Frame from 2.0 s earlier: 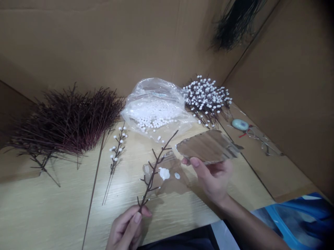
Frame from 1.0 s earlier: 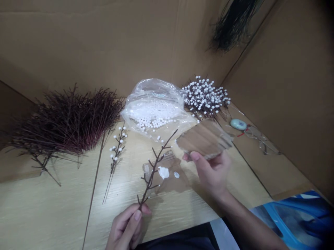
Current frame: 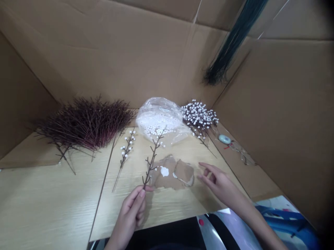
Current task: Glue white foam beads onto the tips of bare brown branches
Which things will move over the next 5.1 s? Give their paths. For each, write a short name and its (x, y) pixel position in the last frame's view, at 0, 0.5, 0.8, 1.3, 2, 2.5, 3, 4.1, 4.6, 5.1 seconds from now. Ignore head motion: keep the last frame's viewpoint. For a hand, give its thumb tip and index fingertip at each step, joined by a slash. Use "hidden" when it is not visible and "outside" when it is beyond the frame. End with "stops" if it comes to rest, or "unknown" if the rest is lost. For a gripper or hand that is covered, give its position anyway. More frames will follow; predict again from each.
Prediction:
brown branch with side twigs: (154, 154) (124, 140) (134, 124) (143, 129) (151, 137) (153, 141) (154, 141) (157, 142) stops
white foam bead: hidden hidden hidden (159, 135) (150, 153) (146, 154) stops
left hand: (145, 190)/(150, 191) (120, 164)/(125, 167) (133, 143)/(136, 146) (136, 151)/(139, 156) (140, 159)/(142, 164) (142, 160)/(139, 169) (143, 160)/(145, 166) (145, 161)/(147, 166) stops
right hand: (198, 171)/(198, 163) (158, 140)/(158, 135) (156, 140)/(156, 135) (160, 137)/(158, 137) (148, 155)/(150, 152) (146, 156)/(147, 154) stops

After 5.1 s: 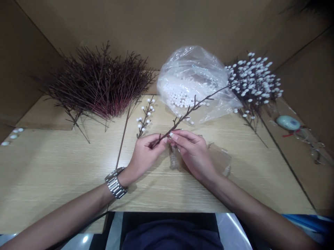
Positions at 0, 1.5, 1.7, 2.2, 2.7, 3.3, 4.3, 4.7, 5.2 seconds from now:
brown branch with side twigs: (188, 113) (176, 104) (176, 105) (178, 108) (187, 114) (190, 118) (196, 115) (198, 116) (199, 117)
white foam bead: (171, 135) (164, 129) (164, 129) (166, 131) (170, 136) (168, 133) (169, 134) stops
left hand: (169, 140)/(170, 146) (161, 134)/(166, 136) (161, 134)/(165, 137) (162, 135)/(167, 140) (166, 140)/(168, 145) (168, 140)/(169, 140) (172, 141)/(171, 143) (173, 141)/(171, 142) (174, 141)/(172, 144)
right hand: (172, 135)/(172, 133) (207, 111)/(198, 104) (194, 116)/(192, 119) (195, 115)/(192, 116) (235, 80)/(229, 92) (237, 72)/(228, 84) (183, 134)/(182, 128) (183, 135)/(181, 131) (182, 135)/(179, 133)

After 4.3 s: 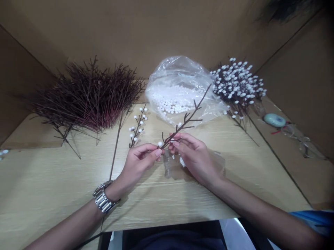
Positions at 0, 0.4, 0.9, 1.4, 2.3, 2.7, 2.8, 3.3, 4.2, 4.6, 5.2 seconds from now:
brown branch with side twigs: (184, 124) (186, 125) (187, 125) (188, 126) (187, 129) (185, 127) (188, 129) (188, 129) (166, 126) (162, 123) (165, 123)
white foam bead: (160, 144) (162, 145) (162, 145) (163, 145) (163, 146) (162, 146) (164, 147) (157, 148) (145, 151) stops
white foam bead: (172, 142) (172, 143) (172, 144) (171, 145) (172, 147) (170, 145) (173, 147) (172, 151) hidden hidden hidden
white foam bead: hidden hidden hidden hidden hidden hidden hidden hidden hidden (170, 138) (163, 147)
left hand: (163, 151)/(162, 153) (164, 151)/(163, 152) (166, 151)/(164, 153) (166, 151)/(165, 153) (163, 154)/(165, 153) (163, 153)/(165, 154) (164, 154)/(167, 156) (154, 147)/(161, 147) (153, 150)/(153, 151) stops
right hand: (174, 143)/(173, 137) (173, 145)/(171, 141) (172, 145)/(170, 143) (171, 145)/(169, 144) (171, 125)/(168, 125) (187, 117)/(181, 118) (206, 108)/(199, 108) (226, 96)/(227, 100) (196, 97)/(196, 99) (170, 136)/(169, 136) (166, 152)/(160, 146)

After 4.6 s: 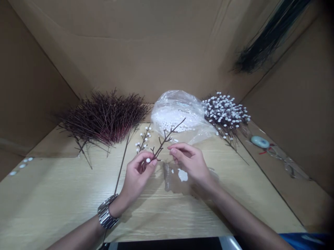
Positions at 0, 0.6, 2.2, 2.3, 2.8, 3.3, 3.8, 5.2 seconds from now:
brown branch with side twigs: (165, 140) (167, 140) (169, 142) (169, 142) (171, 144) (169, 146) (166, 143) (168, 156)
white foam bead: (171, 151) (166, 158) (163, 161) (163, 161) (165, 164) (165, 165) (163, 164) (149, 170)
left hand: (156, 159)/(155, 161) (157, 160)/(157, 160) (158, 162)/(159, 163) (158, 162)/(159, 163) (158, 163)/(158, 165) (158, 165)/(157, 167) (159, 163)/(158, 165) (160, 170)/(159, 171)
right hand: (171, 150)/(170, 150) (168, 162)/(163, 157) (164, 166)/(161, 159) (164, 166)/(161, 159) (175, 164)/(171, 154) (164, 133)/(164, 133) (171, 138)/(167, 140) (177, 131)/(182, 135)

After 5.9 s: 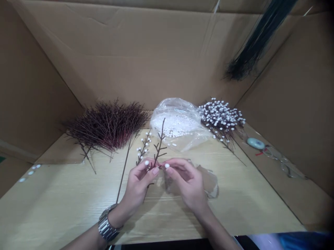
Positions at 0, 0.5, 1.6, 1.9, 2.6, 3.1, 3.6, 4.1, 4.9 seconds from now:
brown branch with side twigs: (159, 147) (158, 149) (163, 151) (162, 152) (164, 156) stops
white foam bead: (147, 163) (146, 165) (148, 167) (148, 166) (151, 167) (152, 169) stops
white foam bead: (167, 166) (164, 169) (165, 172) (164, 171) (166, 173) (168, 175) stops
white foam bead: hidden hidden hidden hidden (173, 148) (168, 167) (169, 169) stops
left hand: (157, 168)/(158, 168) (157, 168)/(157, 170) (160, 171)/(158, 174) (159, 170)/(155, 174) (163, 172)/(157, 177) (164, 172)/(159, 178) stops
right hand: (167, 169)/(166, 164) (166, 173)/(165, 167) (171, 173)/(168, 167) (183, 147)/(180, 148) (173, 148)/(171, 146) (169, 167)/(168, 165) (170, 170)/(168, 166) stops

